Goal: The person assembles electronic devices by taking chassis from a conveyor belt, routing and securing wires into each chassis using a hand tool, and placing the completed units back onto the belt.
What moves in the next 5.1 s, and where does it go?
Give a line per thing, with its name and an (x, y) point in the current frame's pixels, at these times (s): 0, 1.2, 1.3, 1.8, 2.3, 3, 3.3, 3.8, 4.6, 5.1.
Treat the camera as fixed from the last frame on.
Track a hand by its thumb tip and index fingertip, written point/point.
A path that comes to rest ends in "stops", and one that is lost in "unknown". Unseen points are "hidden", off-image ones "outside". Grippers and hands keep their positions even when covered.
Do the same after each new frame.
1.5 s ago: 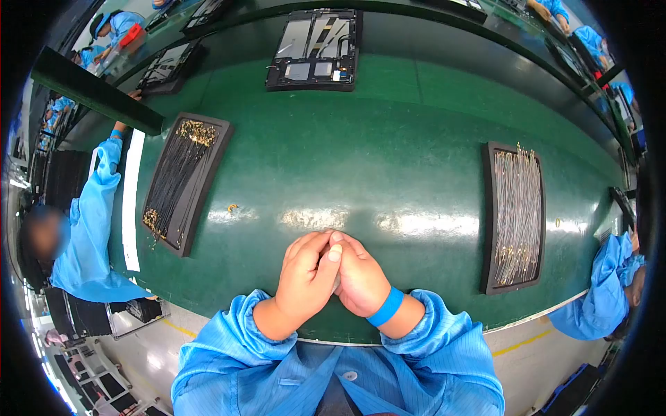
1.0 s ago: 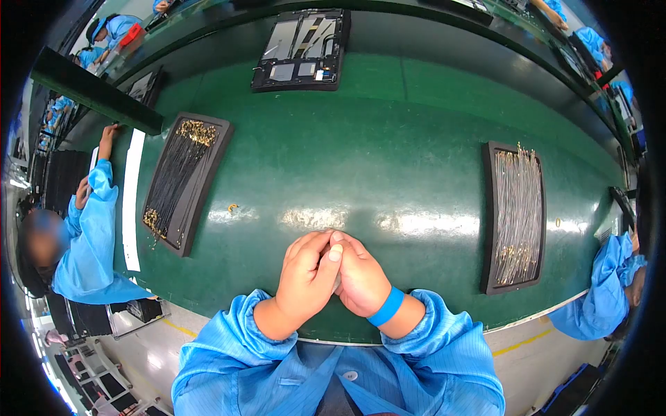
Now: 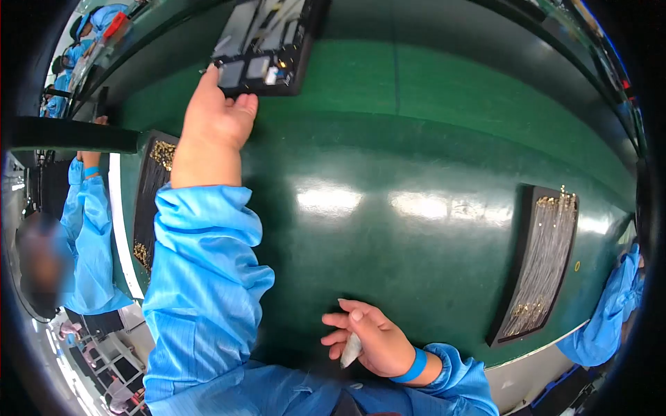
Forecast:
open tablet chassis on foam pad: (265, 40) (351, 279) stops
white tape-wrapped hand tool: (352, 348) (316, 373) (314, 372) (324, 380) (336, 388) (346, 395) (339, 399) (315, 376) (313, 372) (318, 362)
thin black wire with gold ends: hidden (139, 221) (138, 243) (180, 350) (222, 374) (264, 383) (255, 387) (241, 359) stops
left hand: (212, 67)/(229, 72) (143, 223)/(145, 225) (146, 242)/(145, 240) (249, 349)/(244, 338) (246, 352)/(242, 356) (276, 369)/(274, 372) (294, 376)/(294, 377) (286, 348)/(286, 347) (285, 351)/(284, 348) (282, 352)/(284, 349)
right hand: (355, 310)/(334, 304) (291, 378)/(292, 358) (291, 377)/(292, 358) (224, 389)/(217, 380) (308, 389)/(317, 362) (320, 384)/(320, 373) (314, 386)/(314, 376) (330, 379)/(338, 346) (329, 379)/(336, 355) (274, 378)/(284, 367)

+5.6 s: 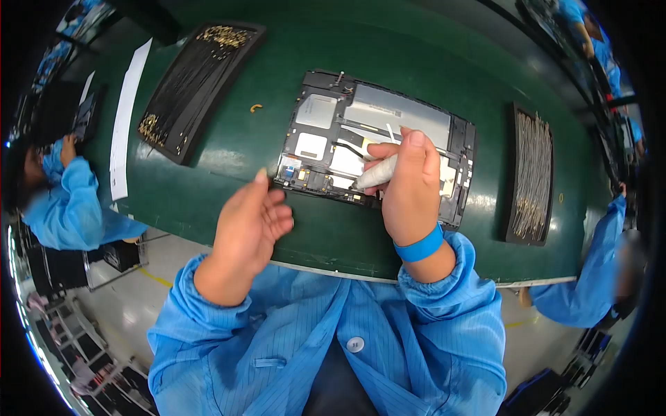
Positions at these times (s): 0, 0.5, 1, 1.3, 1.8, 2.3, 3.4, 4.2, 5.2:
white tape-wrapped hand tool: (379, 173) (379, 178) hidden hidden hidden hidden (463, 244) (453, 213) (450, 213)
thin black wire with gold ends: (281, 191) (305, 221) hidden hidden hidden hidden (325, 169) stops
thin grey wire with gold ends: hidden hidden hidden hidden (535, 191) (563, 220) (349, 179) (360, 182) (361, 183)
left hand: (266, 179)/(277, 184) (311, 237)/(312, 224) (313, 211)/(320, 203) (290, 200)/(318, 198) (287, 195)/(318, 198) (391, 248)/(392, 227) (395, 223)/(405, 214) (395, 217)/(406, 206) (398, 218)/(405, 207)
right hand: (415, 133)/(396, 131) (414, 139)/(395, 130) (336, 162)/(337, 159) (520, 196)/(511, 192) (530, 223)/(529, 224) (560, 249)/(548, 248) (497, 207)/(479, 192) (480, 209)/(479, 188) (472, 206)/(467, 191)

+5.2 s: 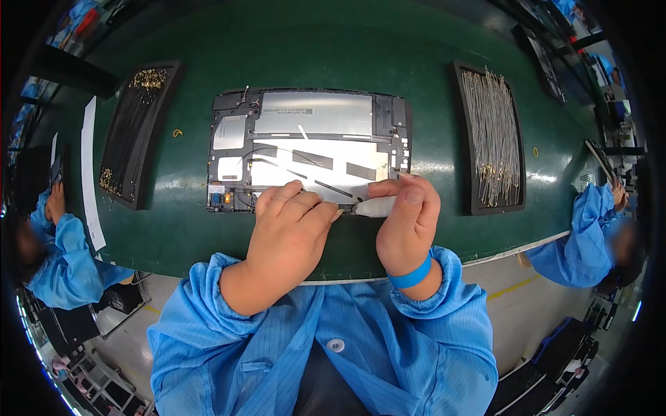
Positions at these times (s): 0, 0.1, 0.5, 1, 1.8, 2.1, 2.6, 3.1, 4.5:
open tablet chassis on foam pad: (309, 150) (309, 150) (309, 150) (310, 153) (326, 67) outside outside hidden hidden
white tape-wrapped hand tool: (376, 207) (365, 208) (364, 202) (425, 256) (360, 133) (332, 91) (327, 85) (323, 82) (500, 138)
left hand: (328, 220)/(332, 207) (329, 219)/(332, 207) (311, 213)/(318, 200) (213, 197)/(206, 180) (200, 122)/(180, 110) (211, 127)/(200, 113) (221, 128)/(213, 112) (221, 131)/(213, 115) (230, 109)/(217, 105)
right hand: (399, 194)/(393, 177) (377, 192)/(374, 185) (378, 169)/(370, 174) (420, 212)/(430, 194) (379, 71)/(372, 94) (319, 46)/(331, 48) (317, 41)/(320, 47) (315, 42)/(319, 46) (534, 89)/(510, 94)

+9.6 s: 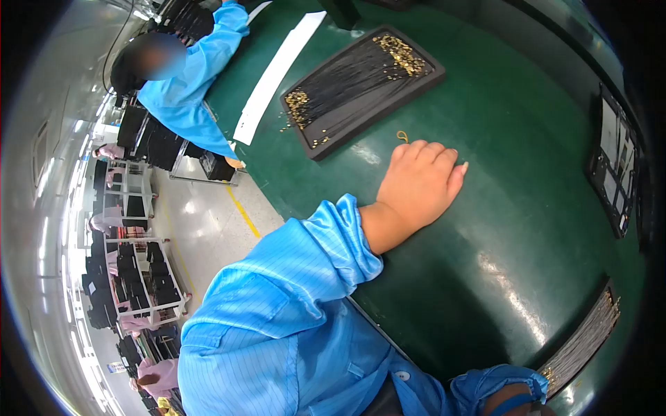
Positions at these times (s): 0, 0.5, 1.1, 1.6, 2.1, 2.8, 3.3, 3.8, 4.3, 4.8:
open tablet chassis on foam pad: (613, 161) (613, 161) (613, 161) (613, 161) (613, 161) (592, 111) (583, 116) (474, 271) (475, 232) (475, 232)
white tape-wrapped hand tool: hidden hidden (519, 415) hidden hidden (487, 335) (532, 315) (505, 311) (473, 305) (435, 297)
thin black wire with gold ends: hidden hidden hidden hidden hidden hidden hidden hidden (362, 87) (366, 139)

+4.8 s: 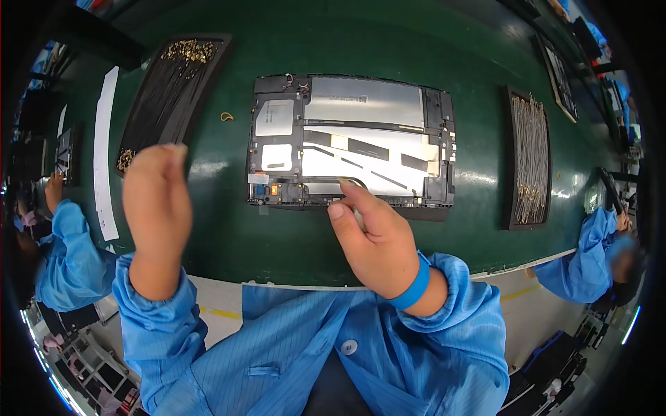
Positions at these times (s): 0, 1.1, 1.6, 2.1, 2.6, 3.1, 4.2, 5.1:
white tape-wrapped hand tool: (359, 219) (379, 267) (355, 194) (345, 193) (344, 172) (348, 177) hidden hidden
thin black wire with gold ends: (184, 140) (269, 226) (251, 205) (249, 205) (242, 211) (230, 197) hidden hidden
left hand: (179, 157)/(173, 150) (314, 236)/(321, 224) (301, 212)/(307, 200) (300, 215)/(305, 200) (284, 227)/(280, 217) (239, 193)/(246, 193) (253, 219)/(290, 214) (258, 219)/(291, 215)
right hand: (337, 212)/(343, 185) (361, 218)/(344, 228) (384, 177)/(384, 142) (364, 183)/(367, 155) (360, 126)/(344, 132) (379, 125)/(357, 119) (526, 175)/(518, 174) (537, 209)/(532, 206)

